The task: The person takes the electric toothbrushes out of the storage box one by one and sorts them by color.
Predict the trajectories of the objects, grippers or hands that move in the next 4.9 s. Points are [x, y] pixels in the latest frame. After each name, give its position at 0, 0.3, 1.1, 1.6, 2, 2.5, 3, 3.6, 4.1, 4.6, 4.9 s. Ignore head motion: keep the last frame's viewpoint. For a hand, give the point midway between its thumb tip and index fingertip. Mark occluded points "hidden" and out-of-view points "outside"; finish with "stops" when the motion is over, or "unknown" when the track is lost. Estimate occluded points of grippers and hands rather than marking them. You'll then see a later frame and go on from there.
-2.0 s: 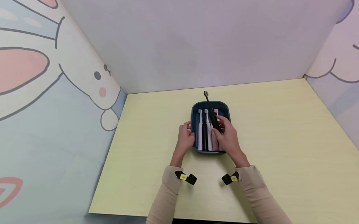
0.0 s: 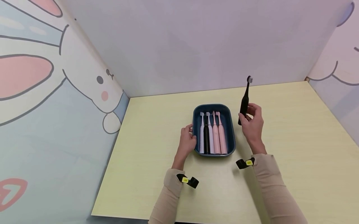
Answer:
right hand: [246, 108] [248, 109] [248, 108] [248, 109] [248, 110] [248, 111] [250, 112] [256, 112] [241, 115] [229, 118] [223, 119]

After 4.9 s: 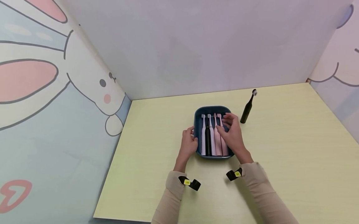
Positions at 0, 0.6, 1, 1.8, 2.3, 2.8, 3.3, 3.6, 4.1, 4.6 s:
black electric toothbrush: [208, 136] [208, 136] [208, 136] [207, 135] [205, 135] [203, 134] [204, 133] [205, 130] [209, 125] [211, 121]
right hand: [223, 121] [218, 125] [213, 131] [209, 132] [206, 134] [203, 135] [204, 133] [205, 130] [208, 124] [212, 120]

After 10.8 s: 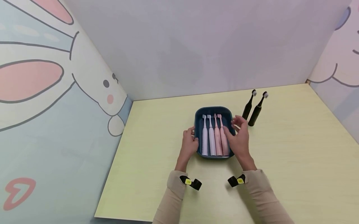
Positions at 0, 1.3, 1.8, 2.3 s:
right hand: [232, 122] [205, 133] [202, 135] [202, 135]

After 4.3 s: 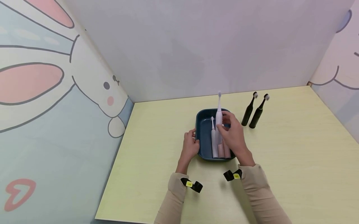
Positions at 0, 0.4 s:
pale lavender electric toothbrush: [219, 119] [229, 115]
right hand: [221, 119] [232, 115]

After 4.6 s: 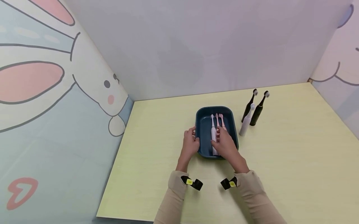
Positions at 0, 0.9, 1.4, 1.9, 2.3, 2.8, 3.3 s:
pale lavender electric toothbrush: [214, 134] [206, 135] [205, 135] [206, 135] [206, 130] [211, 126] [218, 125]
right hand: [215, 134] [206, 140] [205, 138] [207, 137] [208, 132] [212, 128] [220, 128]

